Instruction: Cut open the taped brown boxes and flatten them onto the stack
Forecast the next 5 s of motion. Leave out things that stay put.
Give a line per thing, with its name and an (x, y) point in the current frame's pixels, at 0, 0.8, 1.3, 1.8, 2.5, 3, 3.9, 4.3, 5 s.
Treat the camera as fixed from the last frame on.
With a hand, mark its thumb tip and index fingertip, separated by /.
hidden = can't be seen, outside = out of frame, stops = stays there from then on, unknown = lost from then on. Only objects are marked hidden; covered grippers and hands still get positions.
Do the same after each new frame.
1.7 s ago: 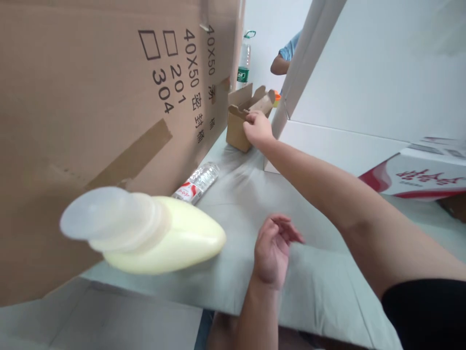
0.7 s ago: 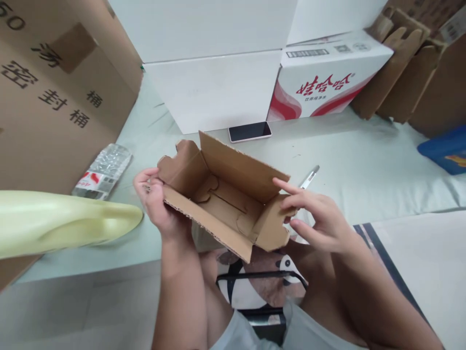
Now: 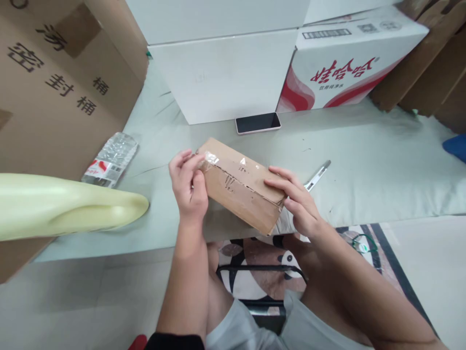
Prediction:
small brown cardboard box: (240, 185) (260, 207) (258, 166) (258, 169) (264, 169) (268, 170) (267, 168) (266, 169) (271, 171)
white utility knife: (317, 176) (317, 176) (317, 176) (317, 176) (318, 179) (315, 190) (339, 243) (358, 251) (453, 301)
right hand: (285, 198)/(264, 182) (322, 224)/(293, 174) (289, 186)/(293, 158) (295, 187)/(280, 169) (313, 185)/(304, 164) (319, 186)/(310, 184) (297, 207)/(293, 206) (298, 205)/(294, 209) (353, 225)/(346, 233)

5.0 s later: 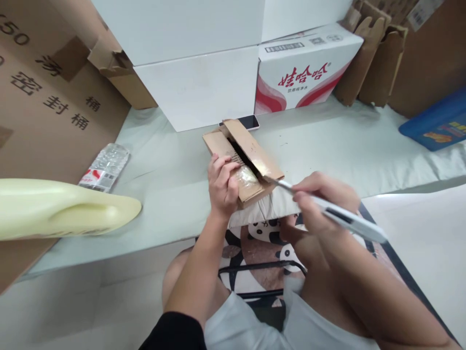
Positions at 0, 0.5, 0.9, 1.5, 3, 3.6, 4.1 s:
small brown cardboard box: (244, 161) (239, 155) (234, 145) (245, 160) (248, 179) (246, 144) outside
white utility knife: (331, 211) (287, 170) (288, 161) stops
left hand: (232, 177)/(240, 168) (208, 168)/(208, 163) (242, 190)/(231, 166) unknown
right hand: (300, 190)/(296, 197) (288, 180)/(275, 173) (267, 190)/(254, 172) (264, 183)/(261, 162) (286, 166)/(279, 168) (291, 178)/(278, 176) outside

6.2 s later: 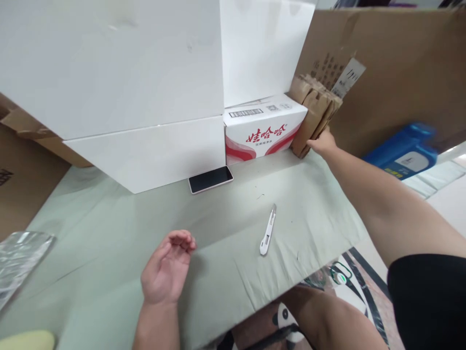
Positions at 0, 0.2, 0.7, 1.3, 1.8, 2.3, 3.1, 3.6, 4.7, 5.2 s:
small brown cardboard box: hidden (321, 119) (324, 150) stops
small brown cardboard box: (51, 139) (51, 139) (51, 139) (46, 172) (146, 336) (210, 311) (199, 284) (237, 245) (222, 268) (222, 263)
white utility knife: (268, 230) (268, 230) (268, 230) (268, 230) (268, 230) (268, 230) (268, 230) (268, 230) (295, 232) (300, 330)
left hand: (170, 244)/(180, 240) (139, 262)/(157, 254) outside/(53, 335) (15, 349)/(58, 325) (50, 338)/(67, 306) (164, 275)/(164, 244) unknown

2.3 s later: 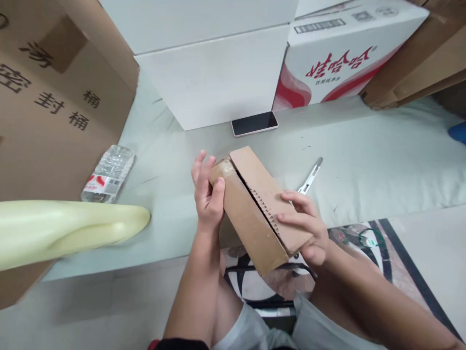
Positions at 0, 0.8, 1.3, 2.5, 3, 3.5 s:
small brown cardboard box: (258, 209) (251, 189) (286, 169) (271, 184) (271, 180) (276, 179)
white utility knife: (311, 176) (311, 176) (311, 176) (349, 171) (352, 226) (366, 226)
right hand: (300, 253)/(276, 217) (302, 222)/(277, 191) (306, 214)/(297, 193) (332, 193)/(344, 179) (352, 240)/(379, 230) (373, 255)/(370, 228)

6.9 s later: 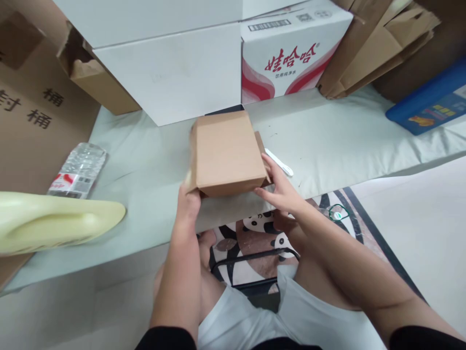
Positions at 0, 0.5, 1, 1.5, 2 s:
small brown cardboard box: (227, 154) (238, 152) (232, 152) (235, 176) (215, 171)
left hand: (195, 174)/(201, 169) (214, 180)/(205, 177) (206, 180)/(195, 158) unknown
right hand: (252, 190)/(256, 154) (266, 173)/(290, 144) (267, 172)/(270, 167) (289, 177)/(280, 159) (281, 172)/(279, 161)

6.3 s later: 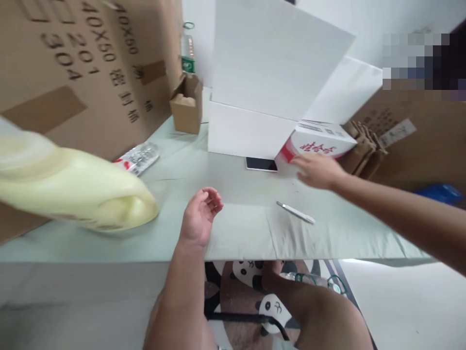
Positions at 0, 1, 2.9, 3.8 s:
small brown cardboard box: (187, 104) (166, 110) (362, 200) (347, 206)
left hand: (208, 193)/(211, 195) (200, 188)/(200, 194) (241, 192)/(229, 184) (241, 193)/(243, 185)
right hand: (299, 171)/(290, 164) (182, 126)/(189, 127) (301, 220)/(304, 208) (298, 209)/(285, 202)

